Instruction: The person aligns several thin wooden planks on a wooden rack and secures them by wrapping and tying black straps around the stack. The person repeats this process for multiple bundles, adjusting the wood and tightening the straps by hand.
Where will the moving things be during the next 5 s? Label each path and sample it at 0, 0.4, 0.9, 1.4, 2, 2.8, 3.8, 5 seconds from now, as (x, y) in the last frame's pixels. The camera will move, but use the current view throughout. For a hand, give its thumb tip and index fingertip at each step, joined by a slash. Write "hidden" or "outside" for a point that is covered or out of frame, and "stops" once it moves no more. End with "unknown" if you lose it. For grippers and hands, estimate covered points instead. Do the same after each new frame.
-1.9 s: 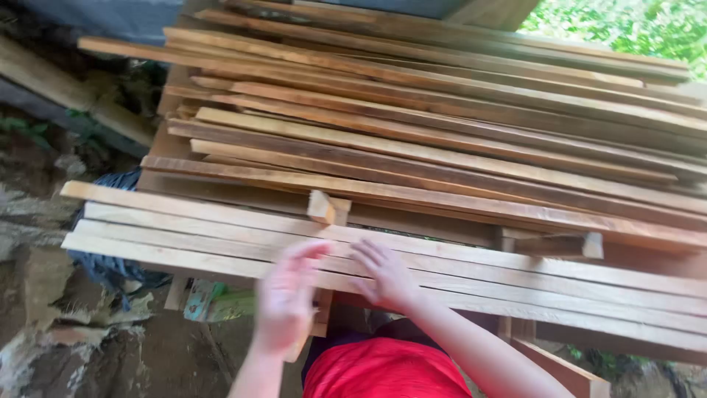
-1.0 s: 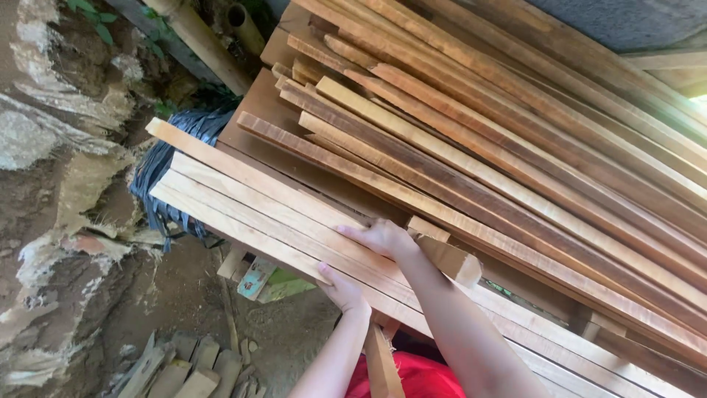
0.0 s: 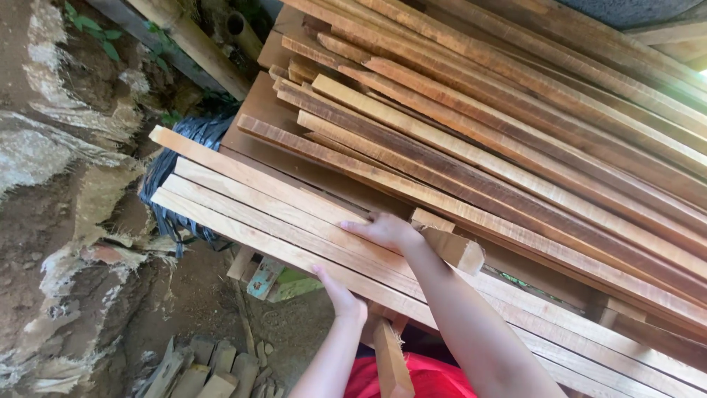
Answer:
bundle of pale wooden planks: (458, 307) (461, 308) (473, 314) (545, 343) (527, 337) (543, 335) (535, 339) (487, 325)
left hand: (313, 271)/(332, 260) (294, 263)/(313, 253) (329, 272)/(302, 257) (533, 351)/(528, 306) (511, 359)/(550, 314) (525, 363)/(560, 318) (532, 385)/(534, 366) (435, 311)/(427, 304)
right hand: (343, 227)/(370, 216) (315, 226)/(341, 203) (378, 282)/(377, 266) (529, 375)/(521, 380) (587, 354)/(552, 338) (559, 380)/(540, 367) (530, 381)/(577, 321) (464, 297)/(474, 278)

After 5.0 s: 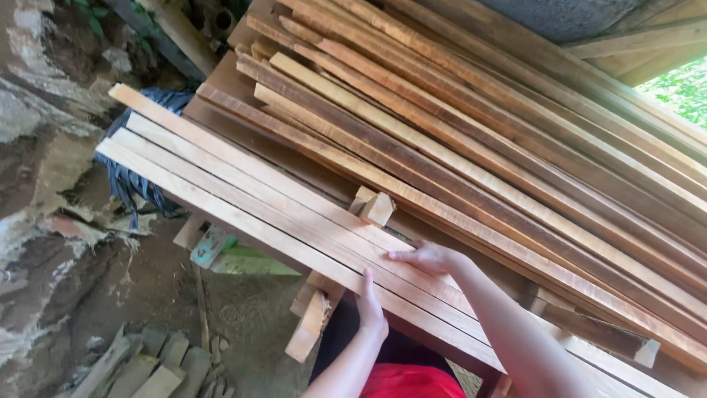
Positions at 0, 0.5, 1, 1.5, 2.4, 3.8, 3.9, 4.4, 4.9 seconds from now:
bundle of pale wooden planks: (414, 290) (420, 295) (421, 290) (418, 280) (421, 291) (405, 268) (401, 264) (408, 284) (408, 284)
left hand: (366, 272)/(365, 271) (362, 280)/(364, 276) (369, 282)/(372, 279) (269, 283)/(279, 278) (268, 249)/(296, 244) (211, 202)/(190, 182) (189, 187)/(170, 167) (119, 118)/(117, 106) (146, 107)/(152, 109)
right hand: (389, 256)/(409, 248) (384, 263)/(403, 248) (380, 264)/(397, 241) (320, 253)/(324, 221) (277, 214)/(318, 199) (242, 201)/(254, 172) (218, 185)/(233, 163) (169, 124)/(186, 124) (195, 126)/(206, 136)

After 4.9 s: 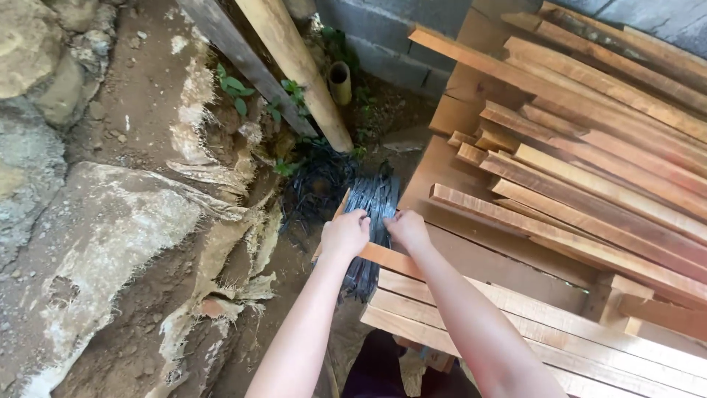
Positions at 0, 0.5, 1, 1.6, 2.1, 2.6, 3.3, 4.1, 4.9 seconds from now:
bundle of pale wooden planks: (608, 370) (608, 370) (608, 370) (608, 370) (640, 369) (643, 364) (659, 381) (666, 383) outside
black strap: (388, 219) (397, 205) (478, 222) (564, 286) (570, 309) (570, 308) (559, 302) (540, 290) (559, 289)
left hand: (367, 220)/(365, 218) (376, 221)/(383, 216) (455, 263)/(453, 248) (559, 370)/(556, 383) (518, 358)/(500, 343) (519, 355)/(502, 340) (523, 366)/(509, 338) (512, 374)/(502, 340) (496, 355)/(508, 330)
right hand: (384, 219)/(393, 228) (401, 225)/(400, 221) (510, 229)/(503, 227) (576, 294)/(576, 289) (565, 328)/(558, 314) (563, 326)/(551, 302) (557, 311)/(532, 292) (544, 293)/(539, 295) (546, 305)/(543, 314)

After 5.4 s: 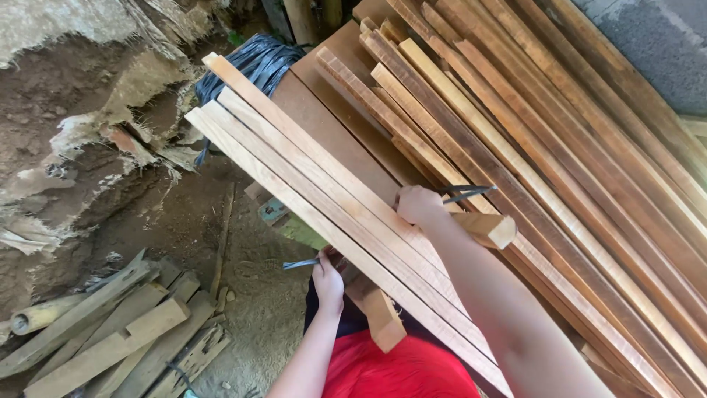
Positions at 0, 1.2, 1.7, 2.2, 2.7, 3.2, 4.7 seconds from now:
black strap: (398, 202) (391, 222) (400, 192) (381, 204) (400, 208) (392, 208) (408, 207)
left hand: (318, 254)/(331, 247) (388, 238)/(383, 239) (392, 234)/(396, 223) (385, 223)/(392, 217) (386, 226)/(389, 222) (397, 229)/(394, 236) (376, 213)/(383, 223)
right hand: (401, 204)/(404, 200) (395, 211)/(391, 206) (390, 190)/(392, 205) (391, 219)/(389, 203) (401, 207)/(393, 208) (387, 213)/(382, 208) (408, 184)/(397, 180)

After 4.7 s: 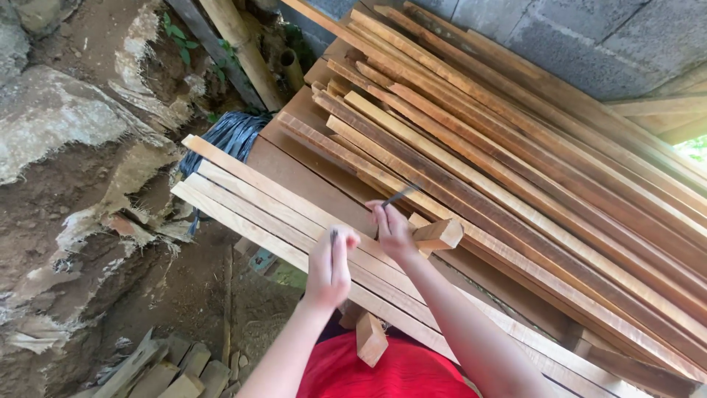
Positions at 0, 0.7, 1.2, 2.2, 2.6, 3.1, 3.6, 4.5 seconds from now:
black strap: (378, 227) (372, 223) (365, 217) (366, 213) (364, 222) (360, 247) (368, 244) (368, 238)
left hand: (342, 235)/(352, 243) (365, 211)/(379, 203) (351, 208)/(367, 199) (362, 223)/(371, 224) (365, 230)/(365, 231) (384, 223)/(376, 223) (380, 221)/(370, 214) (370, 242)/(364, 232)
right hand: (378, 208)/(369, 206) (375, 204)/(365, 202) (368, 227)/(368, 215) (381, 213)/(373, 199) (368, 243)/(366, 237) (368, 244)/(366, 239) (372, 234)/(366, 239) (376, 224)/(372, 228)

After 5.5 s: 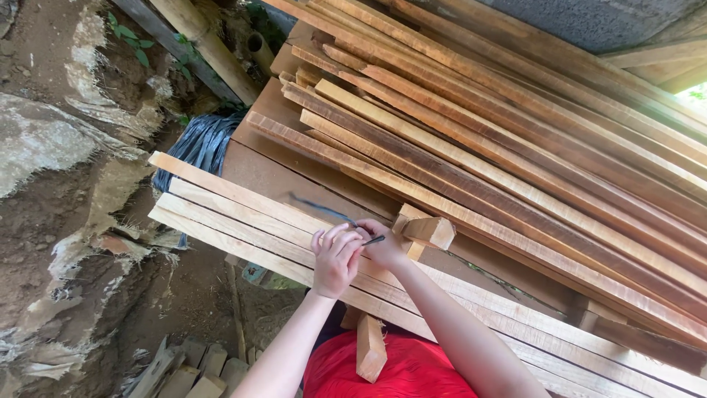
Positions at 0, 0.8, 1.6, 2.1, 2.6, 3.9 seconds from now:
black strap: (356, 228) (352, 237) (346, 251) (348, 246) (359, 239) (356, 244)
left hand: (361, 247)/(360, 243) (364, 241)/(358, 241) (353, 244)/(349, 243) (360, 234)/(353, 236) (353, 237)/(348, 254) (349, 252)/(348, 273)
right hand: (357, 230)/(354, 224) (361, 226)/(357, 232) (363, 248)/(359, 248) (363, 228)/(357, 228) (371, 213)/(364, 225) (365, 214)/(362, 219)

